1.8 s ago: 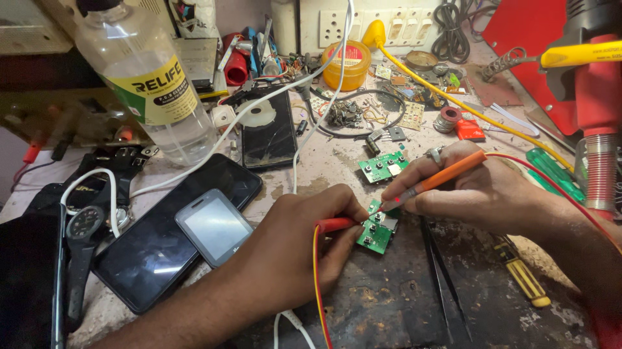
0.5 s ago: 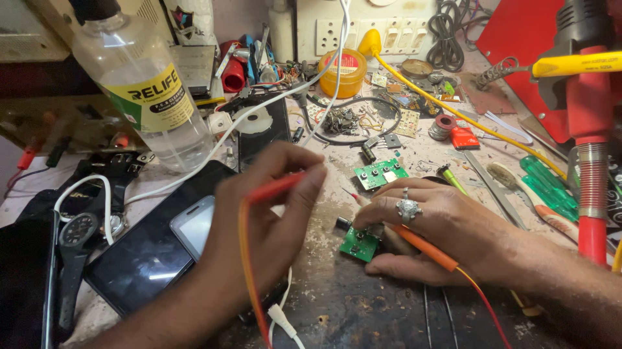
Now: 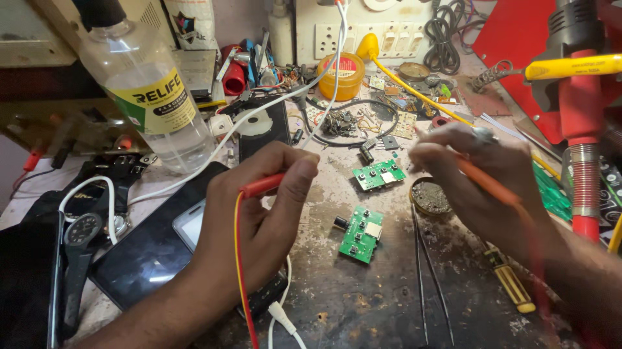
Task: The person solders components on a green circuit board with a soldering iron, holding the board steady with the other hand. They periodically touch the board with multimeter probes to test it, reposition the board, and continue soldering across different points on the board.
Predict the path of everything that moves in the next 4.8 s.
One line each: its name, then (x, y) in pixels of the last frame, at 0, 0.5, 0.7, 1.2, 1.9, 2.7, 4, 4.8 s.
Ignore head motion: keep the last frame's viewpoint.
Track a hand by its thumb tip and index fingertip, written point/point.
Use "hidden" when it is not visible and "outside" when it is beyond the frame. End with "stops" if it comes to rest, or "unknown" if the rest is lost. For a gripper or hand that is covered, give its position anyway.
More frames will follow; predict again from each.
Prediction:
red test probe: (264, 184) (345, 289) (343, 284) (320, 214) (326, 189) (326, 193) (322, 197) (320, 187)
orange test probe: (476, 176) (409, 178) (410, 182) (444, 173) (446, 168) (428, 176) (426, 182) (401, 209)
green circuit board: (362, 235) (380, 236) (351, 227) hidden hidden hidden hidden hidden
green circuit board: (379, 175) (376, 174) (377, 182) (377, 204) (378, 201) (368, 202) (363, 206) (362, 203)
black cylindrical capacitor: (366, 155) (365, 154) (352, 169) (356, 176) (361, 186) (356, 189) (348, 191) hidden
left hand: (310, 166)/(311, 174) (377, 270)/(377, 245) (357, 269)/(340, 262) (358, 202)/(351, 200) (359, 196)/(353, 188) (351, 202)/(348, 191) (345, 207)/(342, 196) (347, 194)/(342, 186)
right hand: (419, 159)/(420, 151) (371, 194)/(397, 156) (370, 207)/(379, 164) (405, 166)/(389, 152) (402, 186)/(398, 180) (392, 199)/(390, 188) (385, 200)/(377, 190) (360, 233)/(365, 180)

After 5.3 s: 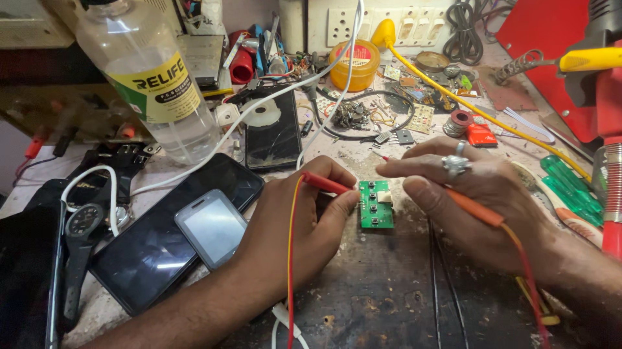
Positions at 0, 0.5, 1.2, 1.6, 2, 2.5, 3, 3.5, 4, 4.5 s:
red test probe: (327, 184) (325, 185) (321, 186) (317, 181) (319, 181) (319, 184) (369, 267) (408, 334) (397, 322) (271, 209)
orange test probe: (457, 199) (443, 188) (441, 189) (440, 191) (442, 192) (443, 191) (525, 172) (494, 200) (468, 223) (445, 244)
left hand: (354, 198)/(347, 190) (350, 202)/(344, 194) (347, 205)/(340, 197) (345, 199)/(336, 192) (345, 199)/(336, 192) (345, 202)/(337, 194) (356, 251)/(366, 229) (391, 294)/(396, 272) (384, 287)/(394, 259) (263, 208)/(290, 177)
right hand: (409, 193)/(390, 170) (402, 209)/(388, 194) (400, 214)/(385, 197) (398, 213)/(386, 200) (401, 212)/(385, 199) (401, 216)/(388, 206) (437, 157)/(419, 142) outside outside (442, 229)/(402, 195)

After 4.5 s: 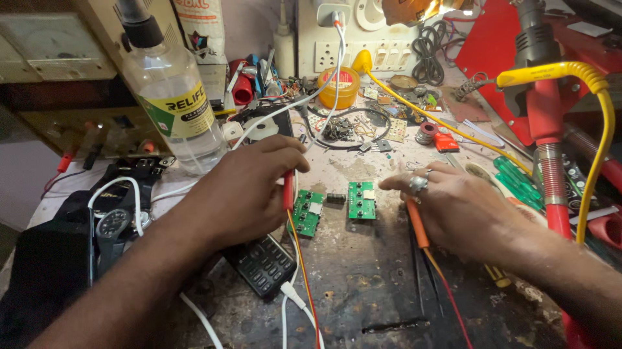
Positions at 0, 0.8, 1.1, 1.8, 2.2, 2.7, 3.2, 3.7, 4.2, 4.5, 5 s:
yellow soldering iron: (525, 76) (525, 71) (564, 64) (529, 142) (530, 143) (546, 134) (479, 144) (466, 143) (461, 142) stops
black cylindrical capacitor: (335, 199) (332, 198) (332, 197) (332, 195) (339, 195) (334, 197) (334, 197) (333, 199) (332, 199) (330, 202) (324, 206)
left hand: (283, 189)/(301, 168) (329, 206)/(324, 183) (329, 208)/(320, 192) (332, 202)/(328, 191) (335, 199)/(332, 192) (330, 203)/(325, 195) (330, 203)/(326, 194) (329, 205)/(323, 197) (328, 206)/(320, 199) (329, 209)/(316, 204) (325, 213)/(310, 210)
right hand: (408, 199)/(379, 179) (493, 78)/(508, 62) (533, 67)/(540, 58) (510, 130)/(504, 132) (513, 128)/(509, 126) (532, 111)/(515, 124) (448, 129)/(445, 133) (435, 131)/(433, 138) (428, 128)/(429, 139) stops

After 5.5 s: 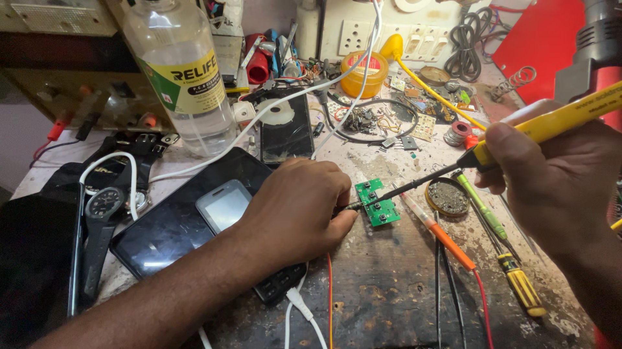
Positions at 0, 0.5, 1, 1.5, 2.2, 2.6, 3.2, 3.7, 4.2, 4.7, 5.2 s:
red test probe: hidden hidden hidden (358, 219) (358, 219) (358, 219) (358, 219) (358, 219) (358, 219) (358, 219) (323, 231)
green circuit board: (376, 203) (378, 202) (386, 202) (392, 204) stops
yellow soldering iron: (502, 146) (502, 140) (587, 113) outside outside outside outside (615, 110) (596, 111) (619, 138) (478, 176)
black cylindrical capacitor: (346, 208) (347, 206) (350, 189) (372, 161) (385, 167) stops
small dark capacitor: (318, 129) (318, 129) (318, 129) hidden hidden hidden (359, 140) (348, 138) hidden hidden hidden
tan rubber band: hidden hidden hidden hidden hidden hidden (366, 155) (348, 155) (330, 154) (337, 159) (345, 165)
left hand: (350, 219)/(332, 215) (350, 215)/(333, 209) (357, 200)/(343, 188) (398, 170)/(388, 156) (348, 135)/(342, 116) (352, 133)/(347, 124) (366, 154)/(377, 110) (372, 154)/(368, 140) (356, 118)/(352, 114) (378, 191)/(359, 190) (320, 207)/(304, 197)
right hand: (499, 126)/(492, 138) (494, 121)/(491, 141) (563, 110)/(555, 121) outside outside outside outside outside (612, 98)/(606, 99) (561, 121)/(570, 97) (438, 203)/(450, 161)

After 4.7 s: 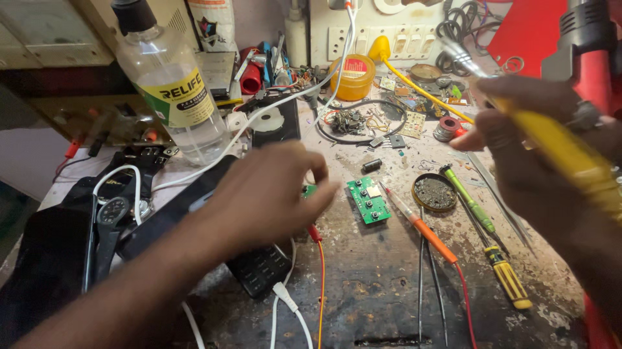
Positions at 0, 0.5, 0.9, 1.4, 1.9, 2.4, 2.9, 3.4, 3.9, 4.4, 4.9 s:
red test probe: (313, 232) (279, 226) (279, 238) (261, 218) (246, 201) stops
green circuit board: (308, 194) (308, 194) (292, 213) (350, 204) (358, 187) (316, 190) (310, 198) (314, 204) stops
green circuit board: (369, 200) (369, 200) (369, 200) (369, 200) (369, 200) (369, 200) (360, 197) (333, 200) stops
yellow soldering iron: (533, 126) (418, 170) (375, 177) (416, 168) (442, 152) (429, 148) (382, 172) (407, 158) (419, 171) (437, 154) (425, 149)
black cylindrical capacitor: hidden hidden hidden hidden (329, 188) (298, 188) (310, 192) (324, 198) (342, 205) (348, 188) (341, 188)
left hand: (330, 188)/(318, 188) (279, 205)/(268, 197) (302, 258)/(263, 221) (337, 239)/(338, 168) (334, 202)/(331, 182) (307, 197)/(301, 186) (292, 178)/(304, 177) (316, 167)/(335, 150) (334, 173)/(356, 139) (344, 198)/(349, 183) (335, 196)/(337, 180)
right hand: (482, 114)/(488, 91) (386, 196)/(391, 156) (358, 238)/(359, 182) (364, 209)/(371, 159) (375, 197)/(410, 142) (381, 188)/(390, 158) (370, 228)/(363, 167) (350, 221)/(364, 164) (350, 233)/(382, 182) (369, 202)/(392, 161) (364, 193)/(391, 140)

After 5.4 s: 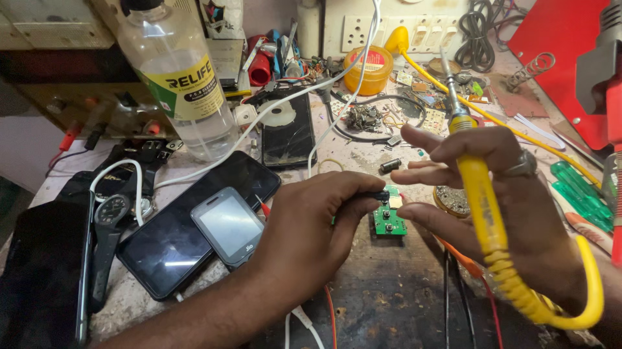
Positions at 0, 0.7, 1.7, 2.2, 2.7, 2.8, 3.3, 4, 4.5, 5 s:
yellow soldering iron: (471, 160) (428, 177) (589, 95) (532, 144) (516, 144) (516, 145) (511, 145) (505, 139) stops
black cylindrical capacitor: (377, 196) (368, 206) (362, 208) (363, 210) stops
left hand: (375, 200)/(379, 182) (360, 211)/(364, 200) (360, 212)/(360, 205) (361, 213)/(361, 207) (355, 212)/(361, 209) (355, 211)/(361, 209) (354, 212)/(362, 207) (352, 215)/(359, 209) stops
right hand: (411, 218)/(435, 157) (396, 240)/(409, 170) (574, 102)/(562, 99) (551, 116)/(535, 135) (531, 118)/(511, 134) (528, 118)/(509, 134) (526, 121)/(503, 134) (505, 116)/(495, 137) (519, 116)/(505, 135) (517, 111)/(500, 132)

